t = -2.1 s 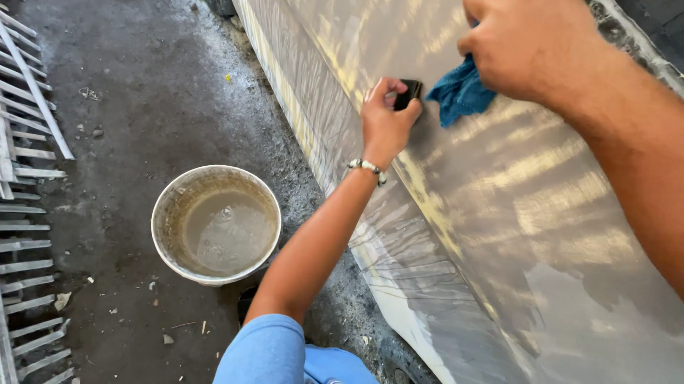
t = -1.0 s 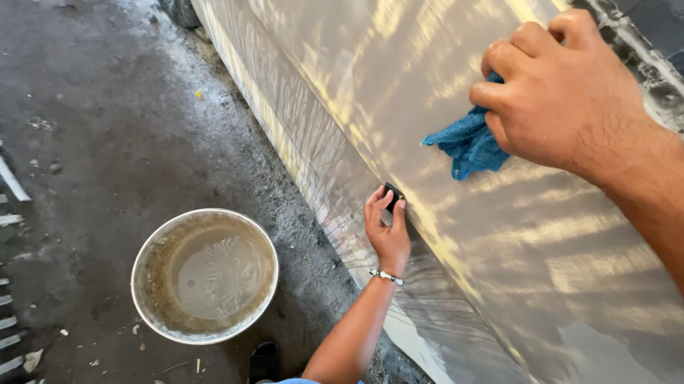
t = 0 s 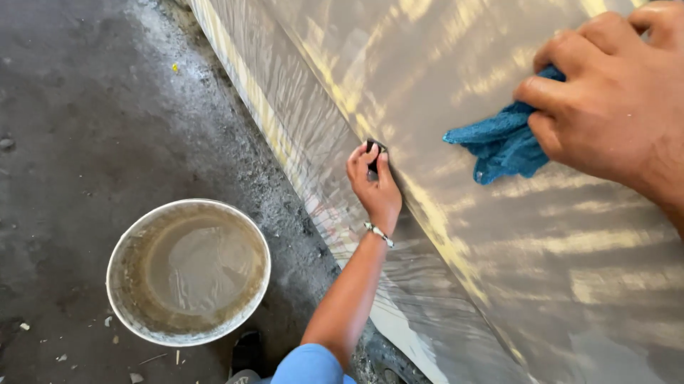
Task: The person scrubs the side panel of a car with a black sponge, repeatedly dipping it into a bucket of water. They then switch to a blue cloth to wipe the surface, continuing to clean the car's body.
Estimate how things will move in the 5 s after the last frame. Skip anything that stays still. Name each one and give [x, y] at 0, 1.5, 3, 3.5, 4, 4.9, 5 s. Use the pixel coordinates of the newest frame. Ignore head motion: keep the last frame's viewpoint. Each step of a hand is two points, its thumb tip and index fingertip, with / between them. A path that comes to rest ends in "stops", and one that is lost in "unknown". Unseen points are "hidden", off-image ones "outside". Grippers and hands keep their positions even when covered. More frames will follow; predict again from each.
black sanding sponge: [375, 154] [383, 174] [392, 187] [392, 178] [400, 184] [353, 129] [376, 169]
blue cloth: [504, 141] [497, 140] [488, 143] [486, 140] [493, 141] [477, 141] [474, 142]
left hand: [387, 166]/[383, 162] [390, 182]/[390, 177] [405, 194]/[391, 179] [399, 189]/[385, 170] [402, 187]/[389, 168] [365, 145]/[350, 129] [377, 169]/[364, 149]
right hand: [539, 103]/[531, 96] [535, 101]/[529, 93] [528, 108]/[521, 98] [522, 104]/[517, 97] [524, 107]/[518, 97] [510, 104]/[503, 94] [512, 106]/[504, 95]

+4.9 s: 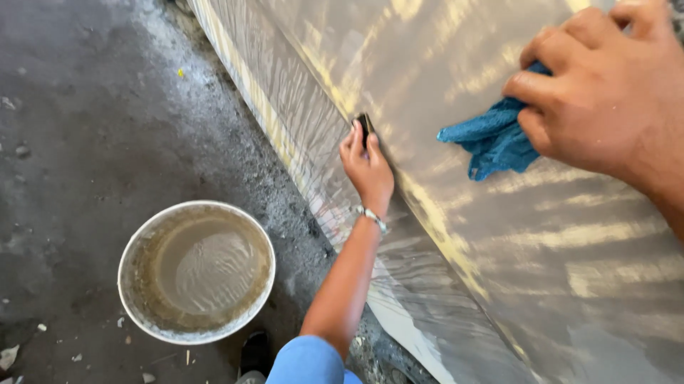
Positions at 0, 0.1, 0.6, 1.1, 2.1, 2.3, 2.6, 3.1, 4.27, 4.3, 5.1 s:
black sanding sponge: [363, 127] [386, 167] [390, 167] [357, 120] [368, 142] [400, 185] [378, 160] [374, 169] [368, 160] [373, 167] [388, 192]
blue cloth: [495, 137] [492, 138] [490, 143] [478, 137] [476, 141] [483, 142] [478, 139] [475, 141] [476, 135] [476, 135] [479, 141]
left hand: [375, 143]/[360, 127] [388, 166]/[374, 147] [390, 168]/[377, 150] [364, 133]/[351, 116] [378, 159]/[368, 140] [397, 194]/[391, 173] [386, 164]/[374, 147] [384, 173]/[381, 169] [378, 168]/[377, 165] [382, 174]/[382, 171] [393, 188]/[392, 188]
right hand: [530, 99]/[523, 89] [531, 102]/[524, 90] [502, 132]/[517, 87] [490, 128]/[505, 88] [488, 125]/[503, 91] [487, 126]/[505, 94] [490, 122]/[508, 87] [489, 125]/[505, 86] [489, 120]/[503, 83] [486, 120]/[502, 83] [493, 123]/[511, 85]

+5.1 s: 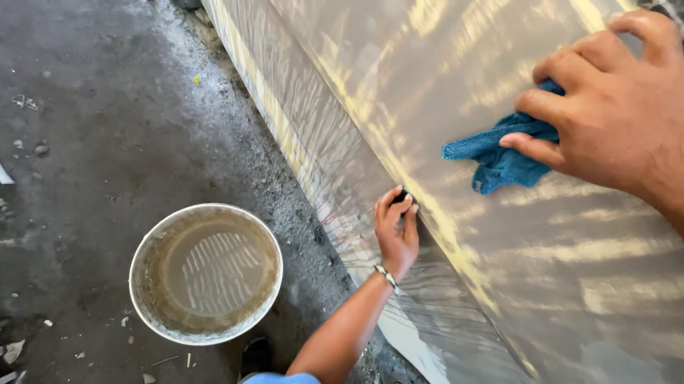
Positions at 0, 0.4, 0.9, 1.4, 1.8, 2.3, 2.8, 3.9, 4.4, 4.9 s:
black sanding sponge: [403, 202] [417, 218] [398, 226] [379, 198] [373, 181] [431, 277] [415, 253] [377, 130] [408, 156] [448, 205]
blue cloth: [503, 153] [504, 154] [499, 153] [498, 151] [500, 151] [506, 153] [510, 156] [510, 147] [514, 145] [519, 152]
left hand: [408, 198]/[407, 198] [417, 216]/[413, 213] [401, 237]/[396, 180] [385, 207]/[374, 146] [378, 187]/[362, 125] [436, 285]/[430, 216] [433, 272]/[433, 230] [388, 134]/[389, 132] [413, 165]/[409, 153] [446, 197]/[447, 195]

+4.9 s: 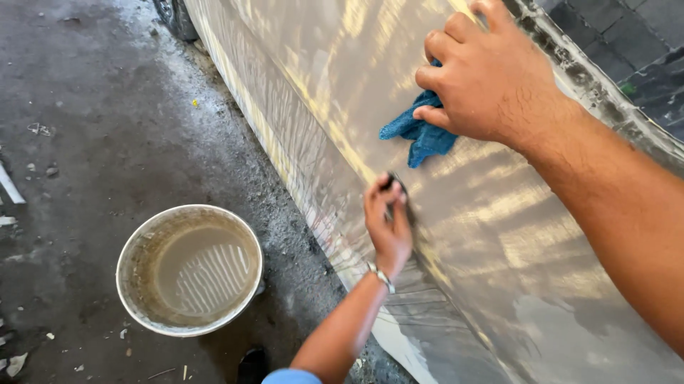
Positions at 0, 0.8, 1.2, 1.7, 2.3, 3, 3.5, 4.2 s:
black sanding sponge: [393, 189] [412, 203] [395, 178] [396, 185] [334, 131] [341, 146] [344, 115] [424, 179]
blue cloth: [423, 128] [434, 134] [434, 131] [418, 180] hidden hidden hidden hidden
left hand: [391, 181]/[391, 179] [416, 209]/[416, 204] [403, 189]/[400, 180] [400, 185]/[397, 178] [342, 134]/[337, 126] [350, 149]/[343, 141] [355, 121]/[348, 112] [432, 187]/[425, 178]
right hand: [422, 119]/[438, 82] [431, 122]/[450, 85] [432, 119]/[449, 85] [438, 192]/[424, 158] [326, 61]/[327, 48] [323, 74]/[323, 66] [416, 116]/[424, 98] [534, 153]/[555, 141]

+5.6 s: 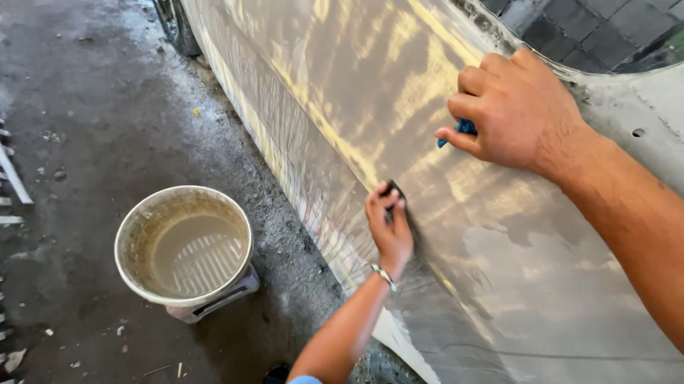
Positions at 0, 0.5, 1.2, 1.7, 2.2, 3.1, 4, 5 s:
black sanding sponge: [392, 197] [364, 150] [398, 173] [374, 128] [394, 151] [382, 127] [402, 160] [357, 95]
left hand: [393, 193]/[391, 191] [370, 155]/[367, 149] [397, 167]/[397, 163] [386, 139]/[383, 135] [394, 144]/[392, 140] [395, 140]/[395, 138] [405, 155]/[404, 148] [371, 102]/[370, 98]
right hand: [446, 139]/[472, 117] [446, 132]/[468, 108] [445, 138]/[472, 116] [441, 139]/[466, 116] [439, 138]/[462, 115] [436, 142]/[460, 118] [434, 146]/[459, 126] [431, 143]/[455, 121]

